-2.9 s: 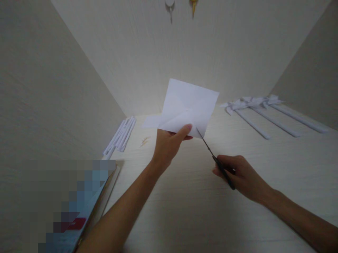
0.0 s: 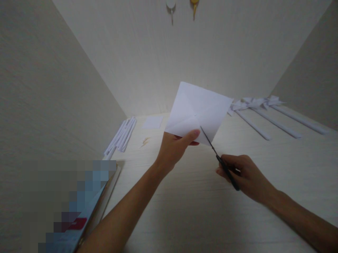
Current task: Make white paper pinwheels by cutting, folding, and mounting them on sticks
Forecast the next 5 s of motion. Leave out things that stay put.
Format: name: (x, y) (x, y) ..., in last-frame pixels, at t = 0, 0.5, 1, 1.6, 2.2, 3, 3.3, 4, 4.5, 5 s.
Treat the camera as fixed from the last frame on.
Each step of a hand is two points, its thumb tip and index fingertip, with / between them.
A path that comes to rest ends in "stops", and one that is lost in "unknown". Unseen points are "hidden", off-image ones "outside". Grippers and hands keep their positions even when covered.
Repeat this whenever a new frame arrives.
creased white paper square: (196, 114) (196, 116) (200, 118) (199, 119) (200, 119) (200, 119) (201, 117) (179, 119) (181, 107) (187, 111)
left hand: (201, 131)/(197, 128) (202, 132)/(198, 129) (204, 134)/(200, 132) (204, 134)/(200, 132) (204, 135)/(201, 133) (204, 135)/(200, 133) (203, 135)/(198, 132) (178, 127)/(176, 120) (188, 122)/(186, 120) (192, 125)/(188, 115)
right hand: (213, 170)/(229, 177) (213, 169)/(230, 178) (213, 170)/(231, 178) (213, 168)/(230, 177) (214, 169)/(231, 178) (213, 168)/(232, 177) (214, 166)/(231, 176) (212, 174)/(226, 179) (211, 172)/(219, 177) (209, 175)/(218, 178)

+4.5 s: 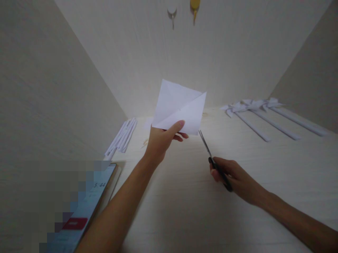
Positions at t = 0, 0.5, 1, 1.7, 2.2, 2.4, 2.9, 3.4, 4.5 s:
creased white paper square: (179, 109) (185, 113) stops
left hand: (186, 122)/(183, 121) (190, 126)/(186, 116) stops
right hand: (208, 172)/(217, 178) (206, 175)/(216, 178) (207, 173)/(216, 179) (207, 173)/(216, 178) (207, 174)/(215, 178) (206, 174)/(214, 178) (206, 174)/(216, 179) (207, 173)/(217, 177) (208, 174)/(224, 179)

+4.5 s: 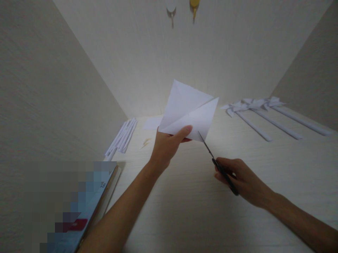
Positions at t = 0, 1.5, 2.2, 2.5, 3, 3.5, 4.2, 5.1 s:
creased white paper square: (187, 112) (187, 113) (187, 112) (187, 112) (189, 114) (192, 116) (190, 117) (194, 120)
left hand: (193, 127)/(186, 116) (193, 127)/(186, 116) (192, 126)/(187, 117) (192, 126)/(187, 117) (195, 128)/(189, 118) (197, 129)/(193, 121) (196, 130)/(192, 121) (199, 132)/(195, 123)

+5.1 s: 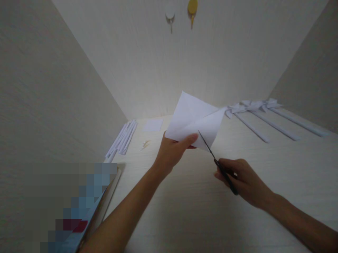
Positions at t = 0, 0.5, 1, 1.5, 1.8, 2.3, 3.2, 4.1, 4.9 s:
creased white paper square: (194, 122) (193, 122) (197, 124) (197, 124) (197, 124) (198, 124) (177, 120) (184, 120) (188, 120)
black-handled scissors: (217, 162) (216, 162) (217, 161) (217, 161) (217, 161) (218, 160) (218, 158) (212, 169) (218, 160)
left hand: (199, 134)/(196, 125) (199, 134)/(195, 125) (201, 136)/(200, 131) (201, 137)/(199, 131) (201, 136)/(198, 131) (186, 134)/(187, 129) (176, 123)/(172, 126) (182, 124)/(181, 126) (192, 129)/(186, 127)
right hand: (212, 173)/(227, 182) (213, 173)/(228, 182) (212, 173)/(227, 182) (212, 172)/(228, 182) (213, 172)/(227, 182) (213, 171)/(229, 180) (214, 168)/(226, 176) (207, 179)/(218, 183) (213, 167)/(222, 177)

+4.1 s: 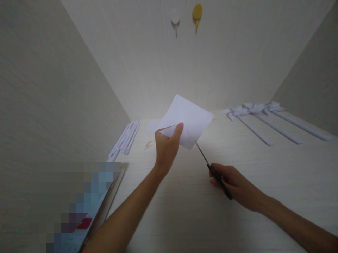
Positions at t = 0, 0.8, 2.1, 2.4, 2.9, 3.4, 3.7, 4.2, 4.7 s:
black-handled scissors: (212, 169) (218, 160) (213, 167) stops
left hand: (183, 125)/(182, 127) (192, 130)/(187, 128) (193, 129)/(189, 128) (192, 129)/(189, 128) (192, 130)/(188, 128) (192, 129)/(188, 127) (192, 129)/(189, 127) (192, 128)/(188, 126) (193, 129)/(187, 124)
right hand: (207, 179)/(217, 184) (212, 167)/(221, 178) (207, 177)/(217, 182) (207, 176)/(217, 182) (208, 176)/(220, 182) (209, 176)/(223, 183) stops

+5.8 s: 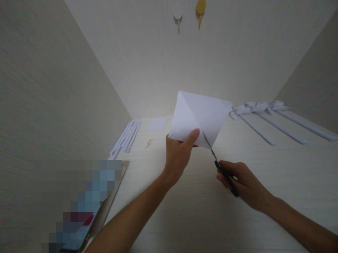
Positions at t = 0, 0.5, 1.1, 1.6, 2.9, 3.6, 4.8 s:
creased white paper square: (199, 120) (198, 121) (201, 123) (202, 124) (202, 126) (201, 126) (196, 132)
black-handled scissors: (218, 164) (218, 164) (219, 164) (219, 164) (219, 163) (218, 162) (221, 146)
left hand: (200, 131)/(197, 130) (200, 131)/(196, 129) (202, 132)/(199, 132) (202, 134)/(200, 133) (203, 136)/(200, 135) (202, 136)/(199, 135) (195, 139)/(192, 130)
right hand: (212, 175)/(226, 183) (213, 174)/(228, 184) (212, 175)/(227, 183) (214, 174)/(227, 183) (214, 173)/(228, 182) (213, 173)/(227, 182) (230, 156)/(231, 151)

